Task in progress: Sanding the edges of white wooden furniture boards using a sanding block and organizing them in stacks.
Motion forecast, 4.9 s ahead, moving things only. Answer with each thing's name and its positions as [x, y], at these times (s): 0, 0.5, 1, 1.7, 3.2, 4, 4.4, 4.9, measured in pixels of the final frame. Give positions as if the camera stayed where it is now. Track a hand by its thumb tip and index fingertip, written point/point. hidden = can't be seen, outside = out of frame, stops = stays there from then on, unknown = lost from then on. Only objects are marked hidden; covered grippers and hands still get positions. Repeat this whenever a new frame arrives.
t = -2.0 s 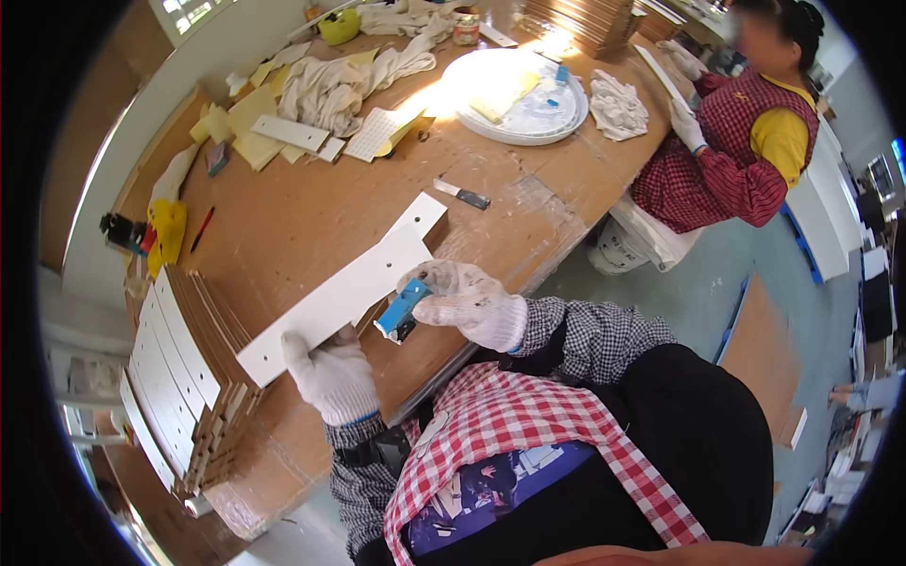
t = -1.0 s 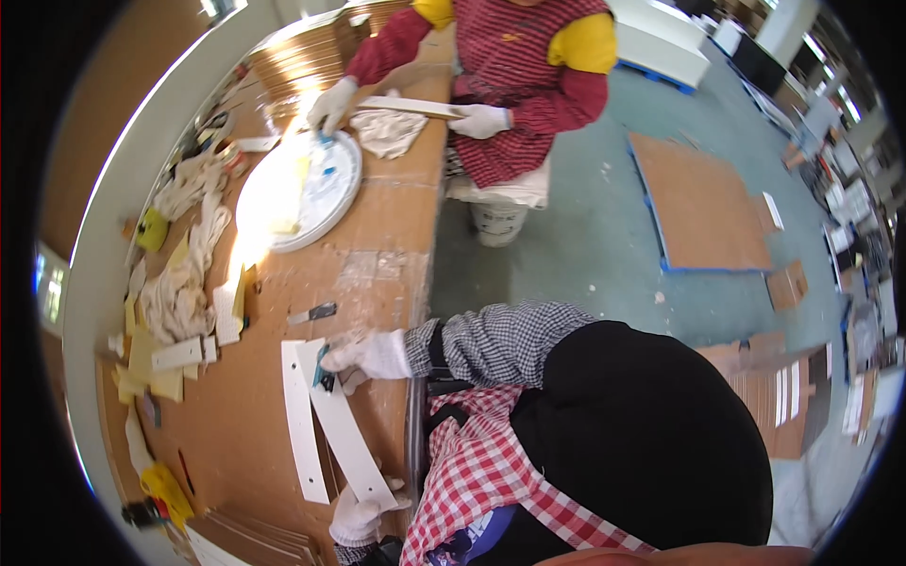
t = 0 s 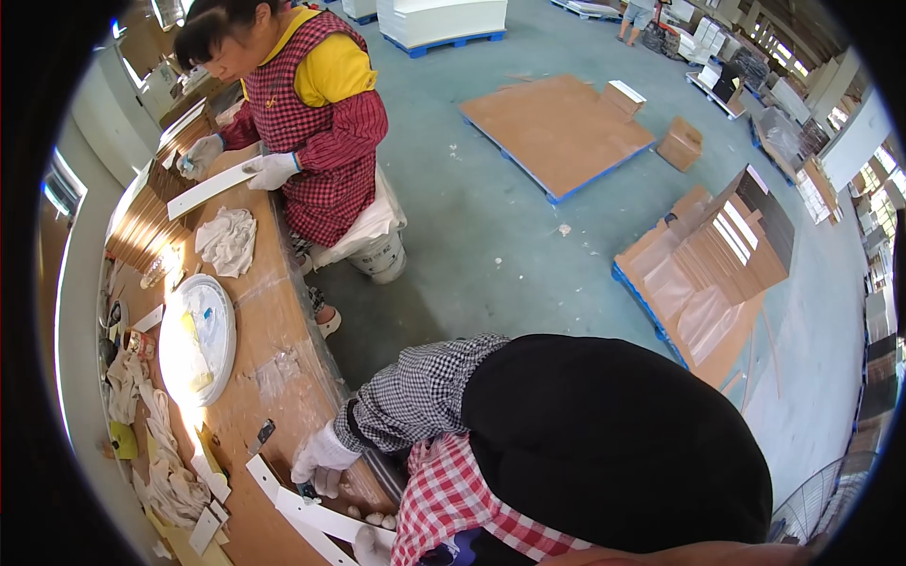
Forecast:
blue sanding block: [306, 487] [306, 484] [261, 445] [256, 502] [366, 554] outside outside outside
white board with two holes: [337, 522] [331, 523] [355, 523] [350, 535] outside hidden hidden hidden
left hand: [354, 506]/[354, 483] [344, 498]/[344, 480] [382, 521]/[378, 507] [376, 530]/[371, 515] outside unknown
right hand: [299, 478]/[300, 482] [295, 466]/[304, 479] [260, 437]/[255, 433] [264, 494]/[245, 493] [372, 539]/[358, 551] outside outside outside

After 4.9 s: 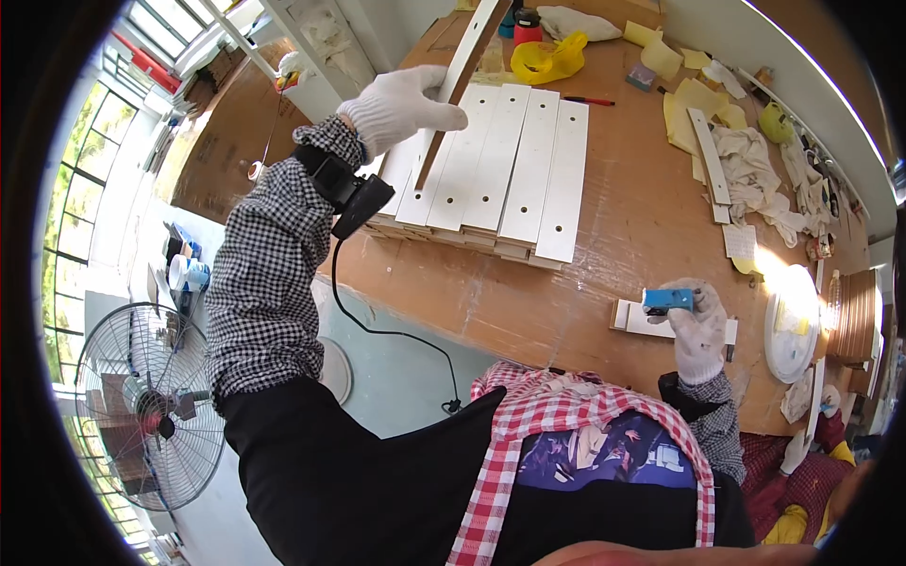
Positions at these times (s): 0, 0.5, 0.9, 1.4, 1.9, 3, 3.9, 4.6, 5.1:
blue sanding block: [668, 299] [693, 316] [790, 320] [790, 350] stops
white board with two holes: [456, 85] [427, 141] [449, 147] stops
small stack of white boards: [648, 324] [648, 324] [648, 324] [648, 307] [615, 307] [576, 323] stops
white board with two holes: [655, 320] [655, 320] [655, 320] [653, 303] [622, 304] [579, 315] stops
left hand: [459, 124]/[447, 89] [418, 127]/[447, 128] [397, 105]/[433, 56] [660, 348]/[685, 289] [633, 338]/[652, 298] [485, 423]/[436, 419] [586, 501]/[584, 504] [572, 519]/[573, 518] [509, 541]/[514, 543]
right hand: [673, 308]/[675, 287] [694, 326]/[699, 303] [779, 327]/[789, 317] [767, 358]/[786, 348] [749, 411]/[760, 397] [732, 389]/[735, 369] [726, 373]/[728, 356] [628, 491]/[642, 480] [468, 425]/[481, 414]

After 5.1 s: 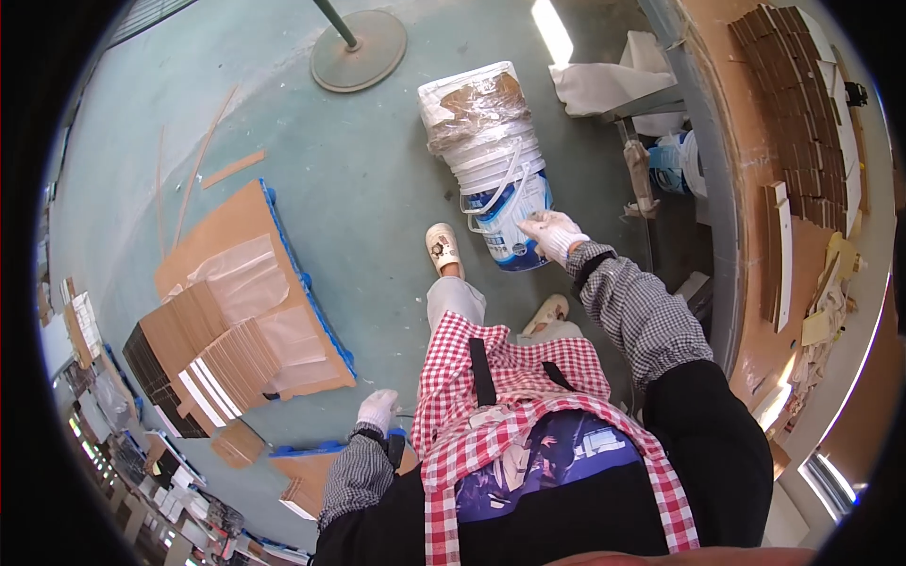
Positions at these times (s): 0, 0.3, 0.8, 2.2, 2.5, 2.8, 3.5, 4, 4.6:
white board with two holes: [784, 255] [784, 255] [784, 255] [784, 255] [784, 255] [784, 255] [784, 255] [801, 293] hidden
bucket stool with white padded top: [490, 160] [486, 161] [458, 179] [474, 153] [444, 123] [473, 151] [489, 150] hidden hidden
left hand: [392, 395]/[396, 401] [386, 449]/[382, 451] [392, 460]/[390, 461] [328, 161]/[378, 145] [288, 171]/[336, 152] [397, 190]/[384, 171] [423, 154]/[386, 139] [784, 363]/[789, 345] [763, 383]/[756, 381]
right hand: [519, 223]/[530, 225] [509, 154]/[515, 162] [470, 179]/[471, 183] [595, 199]/[601, 208] [543, 162]/[537, 171] [528, 198]/[515, 199] [627, 339]/[622, 323] [656, 433]/[650, 424] [496, 477]/[483, 468]

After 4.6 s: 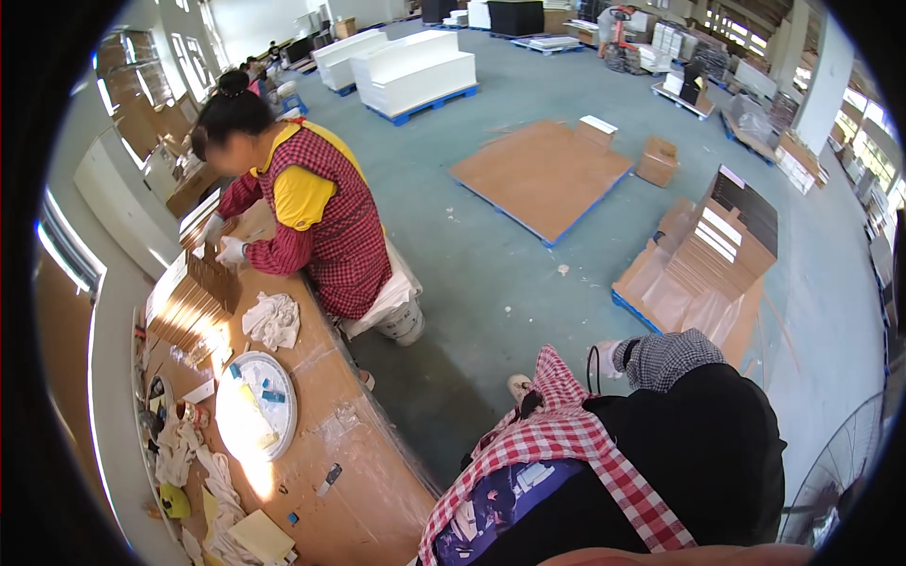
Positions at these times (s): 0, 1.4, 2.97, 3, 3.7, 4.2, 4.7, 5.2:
white board with two holes: hidden hidden [453, 137] [456, 133] [413, 104] [414, 83] [434, 67] [462, 53]
white board with two holes: hidden outside [420, 113] [418, 112] [367, 101] [374, 70] [404, 53] [438, 34]
left hand: [265, 468]/[269, 461] outside [430, 124]/[432, 127] [426, 122]/[428, 125] [374, 105]/[372, 108] [374, 75]/[375, 78] [402, 60]/[406, 62] [436, 42]/[444, 45]
right hand: [590, 367]/[597, 369] [513, 345]/[508, 343] [450, 111]/[444, 115] [451, 108]/[445, 111] [405, 86]/[402, 87] [402, 66]/[401, 70] [423, 53]/[424, 55] [450, 40]/[451, 43]

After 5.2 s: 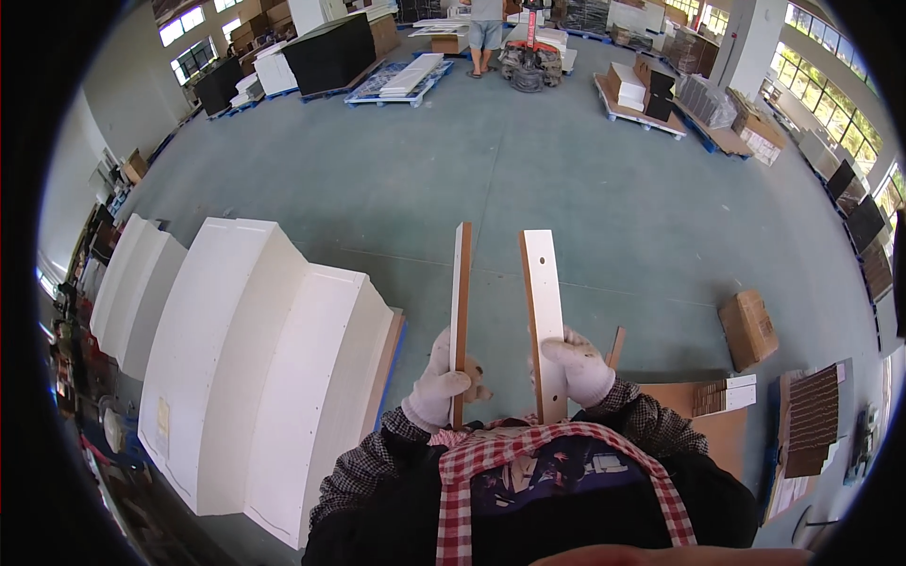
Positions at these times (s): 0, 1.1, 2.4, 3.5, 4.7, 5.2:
white board with two holes: [544, 323] [478, 76] [435, 41] [441, 25] [446, 30] [446, 34]
white board with two holes: [460, 321] [473, 78] [430, 40] [436, 25] [444, 31] [445, 35]
left hand: [469, 378]/[473, 328] [472, 80]/[482, 86] [433, 33]/[437, 37] [440, 21]/[445, 24] [449, 27]/[448, 30] [451, 30]/[447, 35]
right hand: [545, 348]/[532, 339] [484, 74]/[482, 75] [440, 43]/[437, 48] [448, 31]/[450, 28] [447, 22]/[441, 20] [449, 26]/[443, 24]

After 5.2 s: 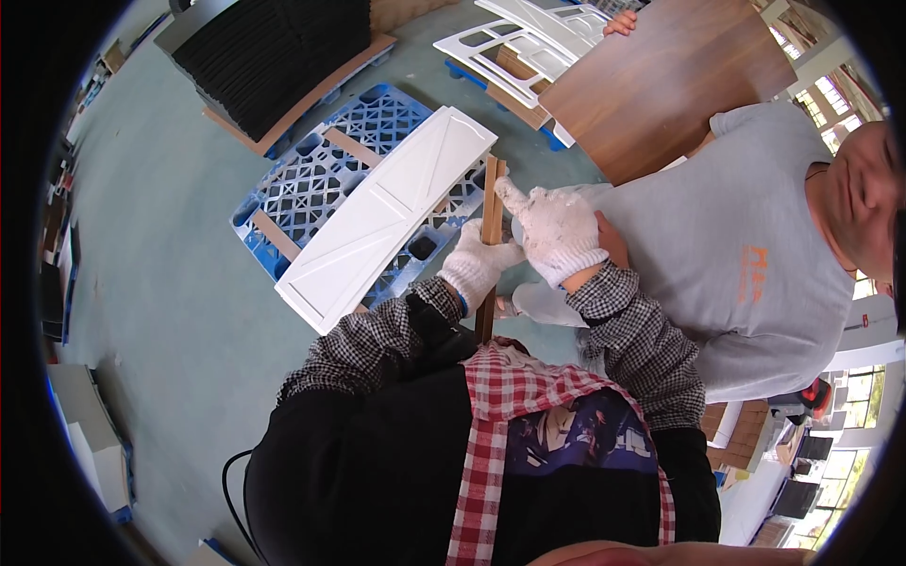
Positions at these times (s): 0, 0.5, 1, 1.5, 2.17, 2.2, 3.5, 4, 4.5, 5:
white board with two holes: [494, 246] [503, 243] [527, 247] [543, 259] [542, 265] [544, 267] [587, 282] stops
white board with two holes: [486, 246] [484, 230] [510, 235] [529, 244] [530, 261] [531, 263] [577, 278] stops
left hand: [526, 250]/[502, 228] [503, 235]/[525, 219] [530, 238]/[551, 219] [545, 250]/[571, 234] [533, 231]/[558, 231] [535, 232]/[560, 233] [588, 290]/[604, 265] [592, 296]/[608, 271] [587, 310]/[601, 284] [574, 338]/[590, 311]
right hand: [534, 224]/[512, 181] [548, 298]/[541, 283] [544, 351]/[539, 336] [546, 359]/[541, 342] [539, 361]/[538, 345] [538, 361]/[539, 345] [532, 354]/[540, 332] [530, 355]/[537, 335] [528, 356]/[535, 339] [521, 360]/[538, 331]

